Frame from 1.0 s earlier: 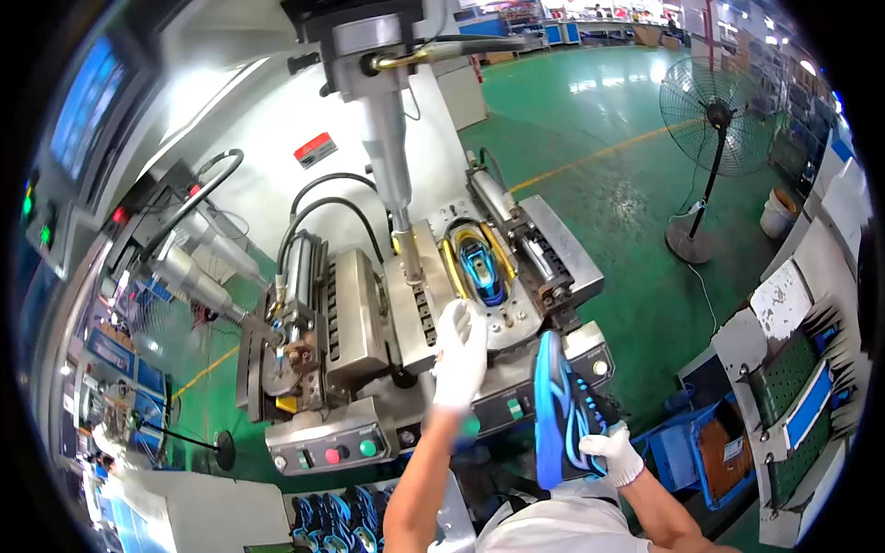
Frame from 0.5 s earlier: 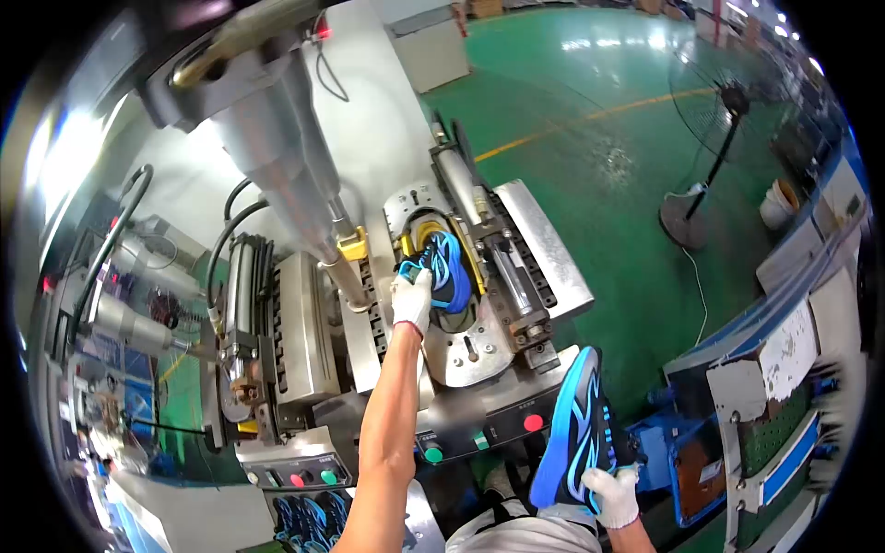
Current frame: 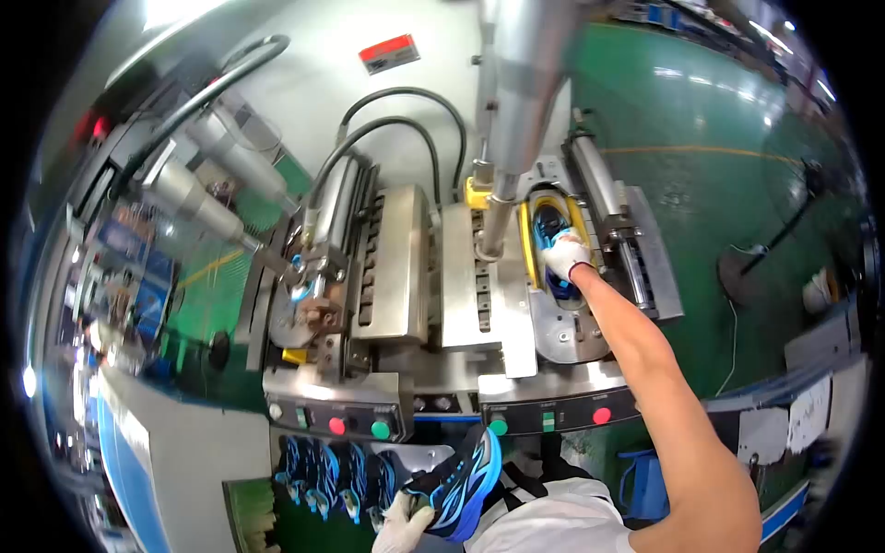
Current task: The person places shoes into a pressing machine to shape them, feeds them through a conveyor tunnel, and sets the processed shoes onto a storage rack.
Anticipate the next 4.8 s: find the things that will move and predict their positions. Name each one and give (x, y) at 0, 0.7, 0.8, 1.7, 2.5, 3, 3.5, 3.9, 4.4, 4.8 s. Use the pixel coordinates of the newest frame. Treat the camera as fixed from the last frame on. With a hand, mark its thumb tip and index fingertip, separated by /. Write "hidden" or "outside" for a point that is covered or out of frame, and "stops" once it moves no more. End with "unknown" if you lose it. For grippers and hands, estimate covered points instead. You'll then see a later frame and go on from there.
black and blue sneaker: (456, 487) (390, 503) (366, 521) outside (760, 543) hidden hidden hidden hidden hidden
black and blue sneaker: (383, 487) (383, 487) (383, 487) (502, 509) (793, 479) hidden hidden hidden hidden hidden
left hand: (429, 512)/(416, 487) (419, 513)/(399, 502) (387, 523)/(370, 510) (491, 546)/(467, 519) (783, 503)/(792, 480) (337, 551)/(337, 551) (281, 528)/(267, 527) (264, 521)/(258, 524) (267, 519)/(258, 524) (321, 544)/(305, 545)
right hand: (549, 246)/(558, 244) (499, 430)/(476, 406) (483, 445)/(469, 409) outside/(571, 532) unknown

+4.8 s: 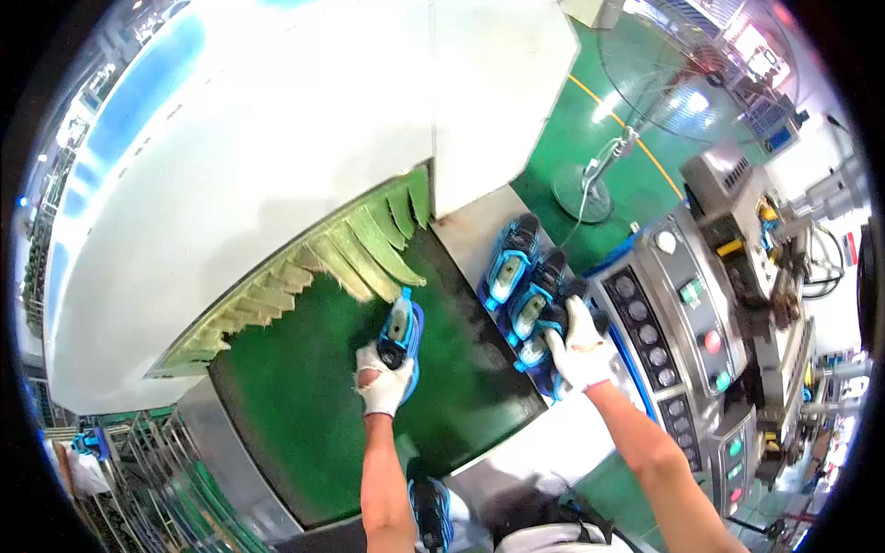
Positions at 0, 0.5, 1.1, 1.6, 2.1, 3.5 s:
black and blue sneaker: (400, 341) (641, 467) (766, 432) (786, 372) (725, 236) hidden
black and blue sneaker: (768, 239) (768, 239) (766, 248) (796, 258) (628, 410) hidden
black and blue sneaker: (430, 513) (430, 513) (430, 513) (430, 513) (430, 513) (436, 486)
left hand: (411, 365)/(374, 340) (628, 482)/(645, 444) (756, 261)/(756, 227) (789, 261)/(781, 217) (616, 443)/(599, 412) outside
right hand: (550, 335)/(575, 302) (632, 488)/(630, 433) (767, 458)/(764, 438) (790, 394)/(781, 383) (719, 234)/(718, 237) (418, 496)/(409, 467)

